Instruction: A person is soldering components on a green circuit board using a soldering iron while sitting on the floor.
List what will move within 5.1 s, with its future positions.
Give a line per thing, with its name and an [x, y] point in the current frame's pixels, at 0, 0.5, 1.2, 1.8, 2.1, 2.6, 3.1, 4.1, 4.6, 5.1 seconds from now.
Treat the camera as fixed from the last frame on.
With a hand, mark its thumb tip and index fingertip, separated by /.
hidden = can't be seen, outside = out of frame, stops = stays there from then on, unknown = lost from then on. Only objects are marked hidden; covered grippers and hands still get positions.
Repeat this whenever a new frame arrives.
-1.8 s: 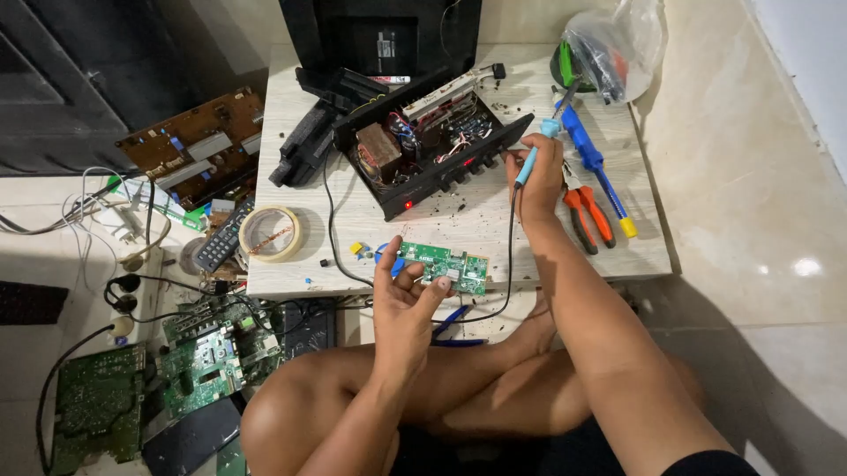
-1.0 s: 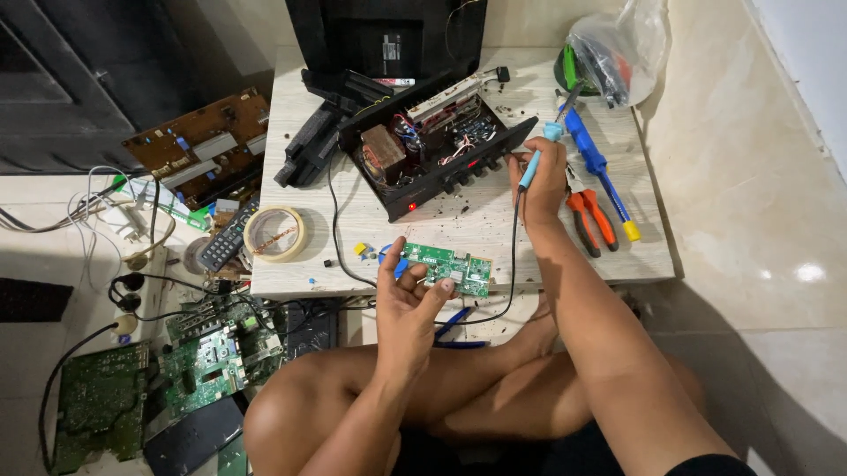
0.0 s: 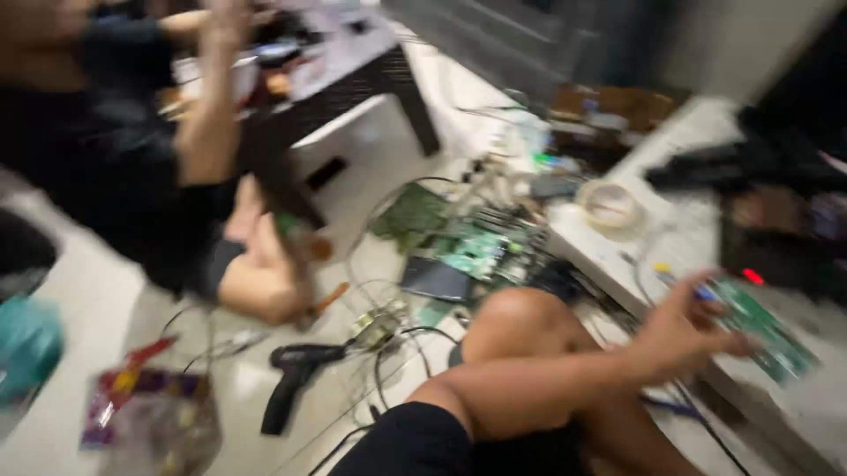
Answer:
small green circuit board: [757, 331] [778, 330] [787, 345] [818, 365] [817, 367] [824, 371] [814, 372] [806, 404] [815, 416] [844, 430]
left hand: [744, 340]/[719, 274] [764, 346]/[746, 270] [775, 369]/[754, 285] [799, 383]/[781, 297] [797, 384]/[781, 295] [801, 387]/[784, 298] [789, 395]/[778, 340] [797, 391]/[827, 370] [815, 439]/[843, 403] [839, 452]/outside

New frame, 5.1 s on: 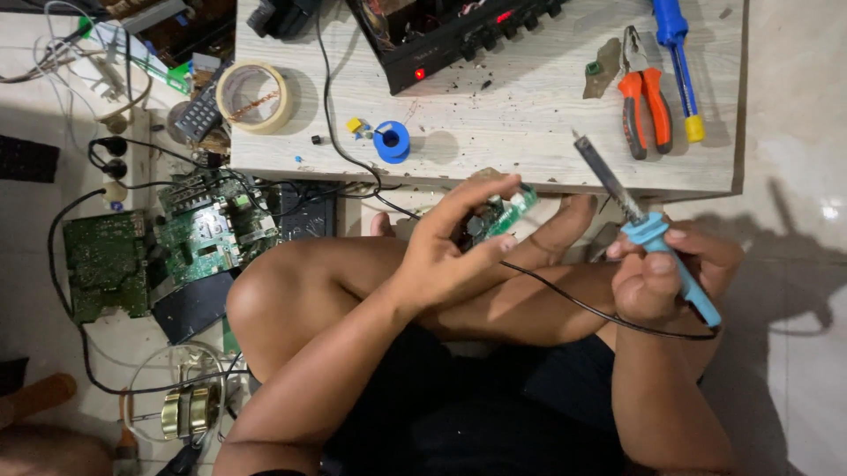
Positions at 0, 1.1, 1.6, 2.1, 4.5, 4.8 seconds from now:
small green circuit board: [504, 216] [546, 251] [538, 240] [527, 226] [489, 209] [487, 217]
light blue soldering iron: [646, 231] [646, 207] [646, 205] [640, 201] hidden [612, 241]
left hand: [511, 238]/[513, 183] [542, 261]/[543, 256] [534, 241]/[523, 225] [528, 244]/[541, 195] [482, 181]/[503, 148] [478, 186]/[507, 146]
right hand: [662, 254]/[675, 240] [584, 254]/[645, 240] [591, 250]/[647, 238] [605, 247]/[639, 227] [611, 172]/[596, 184] [633, 259]/[625, 243]

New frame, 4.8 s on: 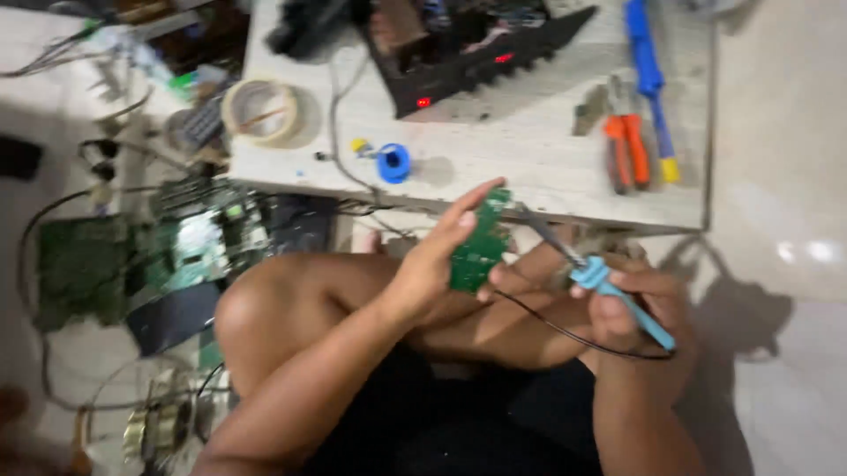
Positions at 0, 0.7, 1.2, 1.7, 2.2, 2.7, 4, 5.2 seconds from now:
small green circuit board: [479, 245] [485, 241] [487, 241] [487, 242] [483, 244] [386, 143] hidden [459, 251]
light blue soldering iron: [592, 274] [595, 271] [603, 271] [603, 269] [606, 261] [626, 251] [625, 236] [553, 227]
blue solder wire spool: [393, 163] [393, 163] [393, 163] [393, 163] [393, 163] [397, 161] hidden [446, 169]
left hand: [473, 215]/[498, 179] [480, 210]/[508, 180] [482, 209]/[510, 179] [482, 211]/[510, 182] [481, 215]/[507, 183] [420, 166]/[376, 124] unknown
right hand: [611, 291]/[603, 276] [611, 296]/[618, 276] [620, 292]/[623, 273] [618, 290]/[624, 270] [627, 280]/[626, 263] [643, 272]/[650, 256] [644, 259]/[647, 239] [571, 228]/[569, 224]

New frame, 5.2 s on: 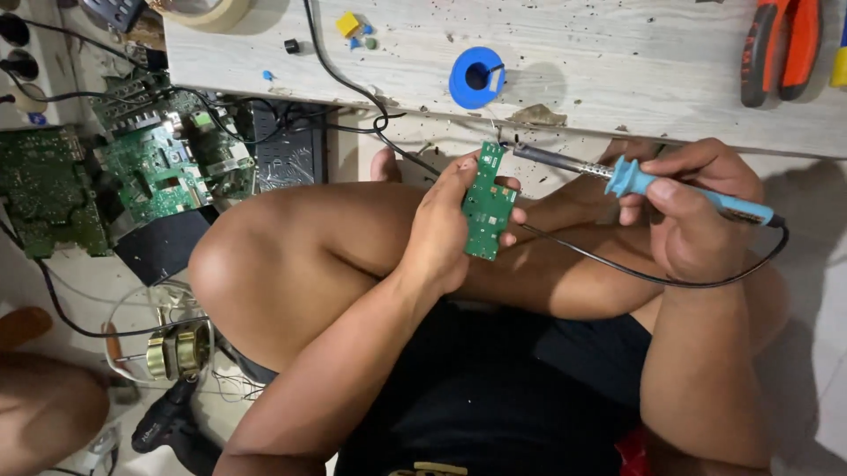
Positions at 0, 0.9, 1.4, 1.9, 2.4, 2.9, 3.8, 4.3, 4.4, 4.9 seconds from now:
small green circuit board: [487, 204] [487, 203] [488, 203] [488, 200] [487, 197] [487, 192] [486, 191] [488, 208] [488, 213] [483, 222]
light blue soldering iron: [627, 178] [621, 179] [618, 179] [617, 177] [616, 173] [617, 168] [617, 167] [631, 183] [634, 190] [684, 197]
left hand: [471, 164]/[488, 164] [470, 162]/[488, 168] [471, 163]/[490, 167] [470, 162]/[489, 162] [468, 159]/[488, 156] [467, 156]/[483, 149] [467, 153]/[485, 147] [470, 168]/[492, 130] [471, 172]/[496, 134] [464, 184]/[480, 159]
right hand: [657, 185]/[652, 174] [646, 185]/[646, 171] [643, 184]/[643, 173] [642, 182]/[643, 171] [643, 176]/[641, 167] [644, 169]/[640, 161] [645, 167]/[640, 159] [661, 188]/[657, 177] [664, 194]/[661, 183] [720, 223]/[723, 202]

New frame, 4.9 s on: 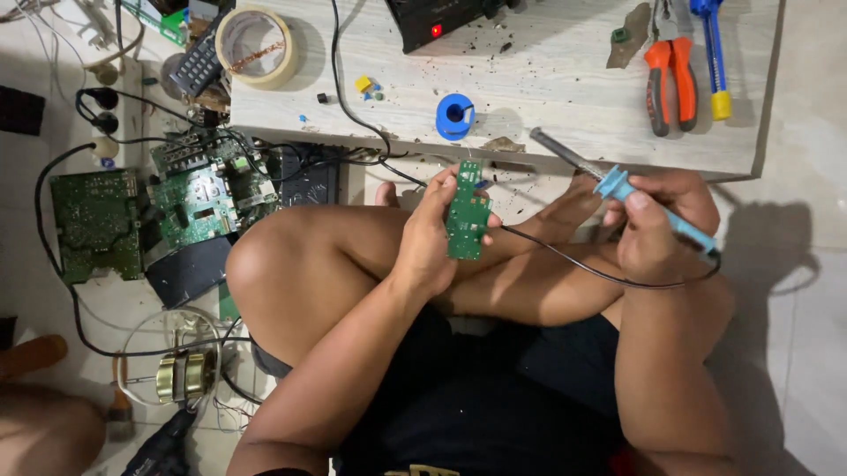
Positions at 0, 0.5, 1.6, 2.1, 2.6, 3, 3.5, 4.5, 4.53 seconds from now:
small green circuit board: [467, 214] [464, 210] [487, 188] [495, 201] [464, 187] [453, 183] [424, 172] [451, 185] [451, 185]
light blue soldering iron: [614, 185] [632, 180] [681, 173] [676, 174] [657, 203] [610, 219] [631, 184] stops
left hand: [450, 181]/[463, 168] [445, 183]/[473, 175] [495, 209]/[474, 166] [513, 230]/[477, 177] [440, 178]/[475, 186] [425, 174]/[451, 178] [448, 170]/[436, 173] [478, 197]/[467, 177] [478, 197]/[466, 175]
right hand: [640, 199]/[642, 187] [665, 200]/[672, 191] [705, 194]/[703, 186] [702, 193]/[701, 183] [686, 215]/[683, 206] [636, 230]/[635, 217] [659, 197]/[658, 189] [654, 192]/[654, 184] [654, 192]/[654, 184]

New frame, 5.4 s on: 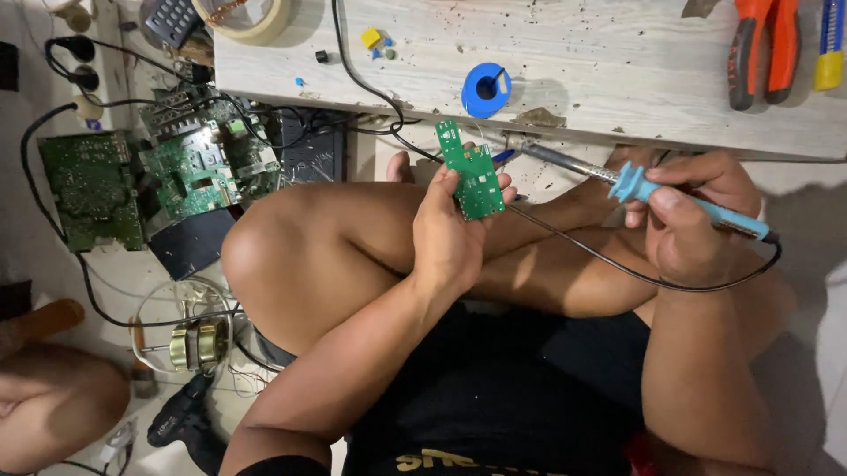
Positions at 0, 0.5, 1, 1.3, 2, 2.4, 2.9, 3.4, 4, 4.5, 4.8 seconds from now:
light blue soldering iron: [630, 184] [593, 180] stops
right hand: [661, 194]/[660, 181] [617, 184]/[617, 173] stops

